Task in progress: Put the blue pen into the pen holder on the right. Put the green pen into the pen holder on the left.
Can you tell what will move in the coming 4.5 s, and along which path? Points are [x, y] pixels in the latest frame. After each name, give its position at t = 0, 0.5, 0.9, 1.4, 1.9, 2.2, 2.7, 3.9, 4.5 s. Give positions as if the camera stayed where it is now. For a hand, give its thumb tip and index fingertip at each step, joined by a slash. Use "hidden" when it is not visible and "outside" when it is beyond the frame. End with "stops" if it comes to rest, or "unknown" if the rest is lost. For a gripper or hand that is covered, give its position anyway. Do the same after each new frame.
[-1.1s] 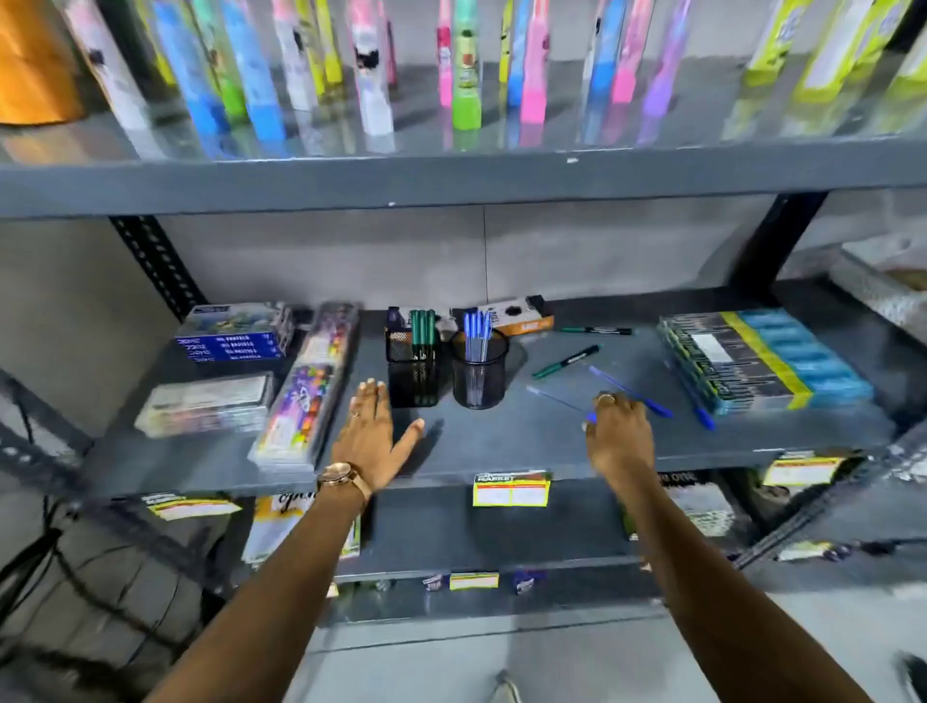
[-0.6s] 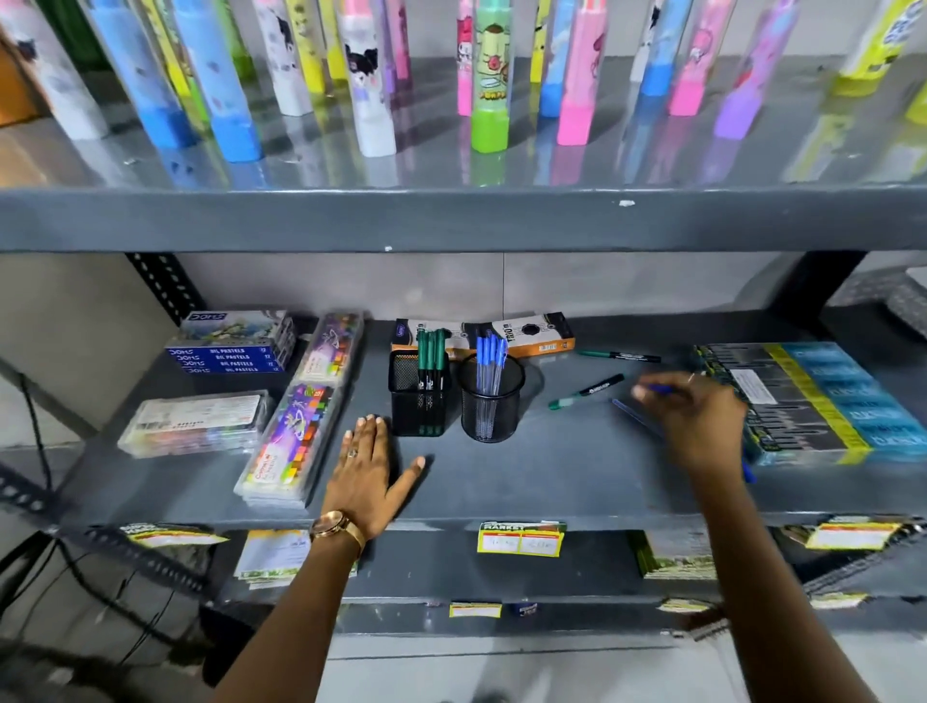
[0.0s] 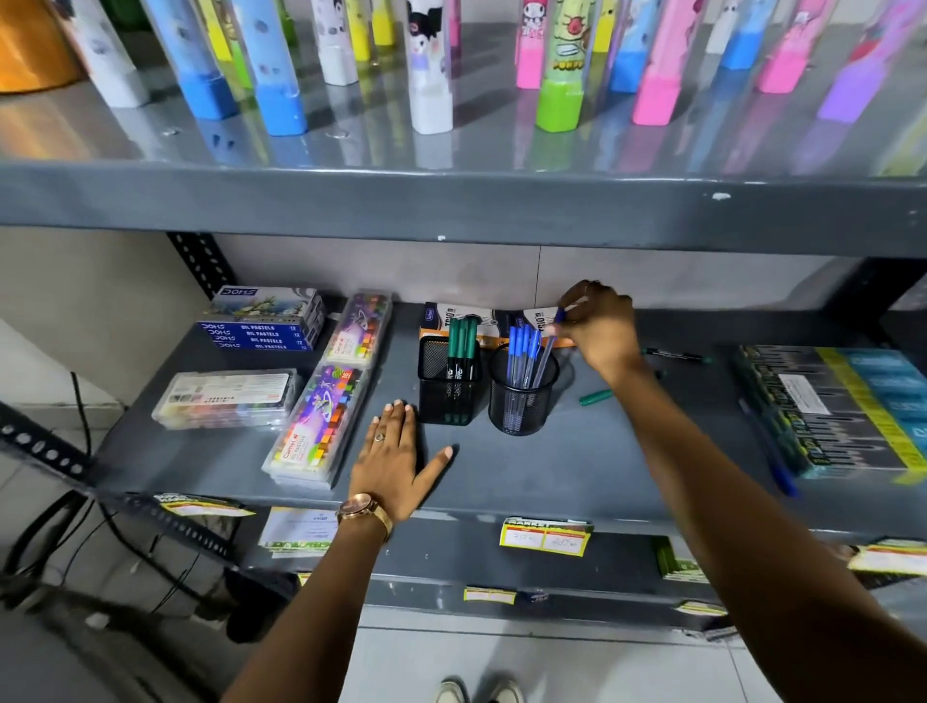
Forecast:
blue ballpoint pen: [691, 431] [691, 431] [696, 430] [650, 303] [543, 355] hidden hidden hidden hidden
green-capped black pen: [605, 393] [605, 393] [605, 393] [605, 393] [605, 393] [605, 393] [629, 397] [444, 340] hidden
right hand: [554, 332]/[565, 313] [675, 408]/[682, 394] [733, 457]/[754, 446] [671, 297]/[705, 266] [550, 345]/[559, 334] [566, 337]/[573, 328] [615, 410]/[599, 391] [437, 328]/[454, 314] [636, 328]/[641, 321]

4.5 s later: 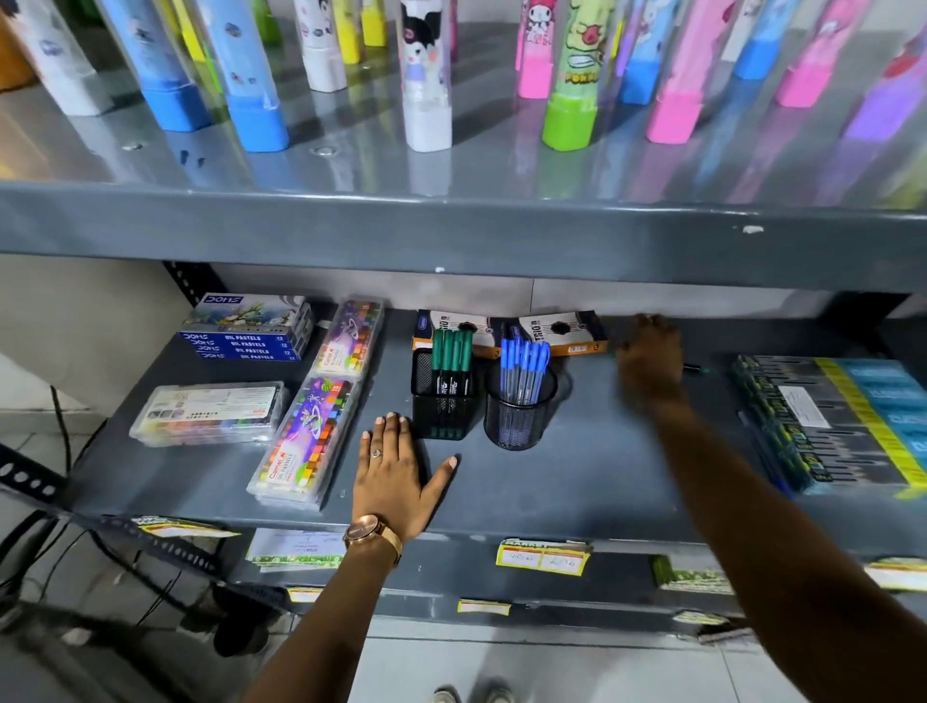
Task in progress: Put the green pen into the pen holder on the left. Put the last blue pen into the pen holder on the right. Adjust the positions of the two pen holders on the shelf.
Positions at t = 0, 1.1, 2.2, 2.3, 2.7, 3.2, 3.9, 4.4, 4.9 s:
blue ballpoint pen: [765, 452] [765, 452] [765, 452] [765, 452] [765, 452] [788, 487] [615, 322] [529, 370] hidden
green-capped black pen: [678, 365] [443, 309] hidden hidden hidden hidden hidden hidden hidden
left hand: [452, 454]/[399, 414] [446, 452]/[395, 411] [448, 456]/[397, 410] [449, 457]/[397, 412] [449, 458]/[397, 413] [450, 459]/[398, 415] [448, 454]/[394, 410] [447, 454]/[394, 411] [461, 438]/[382, 393]
right hand: [635, 340]/[640, 332] [442, 301]/[458, 287] [519, 360]/[537, 355] [591, 380]/[602, 372] [773, 475]/[785, 465] [746, 486]/[798, 495] [624, 301]/[655, 281] [523, 356]/[538, 337] [505, 441]/[563, 399]

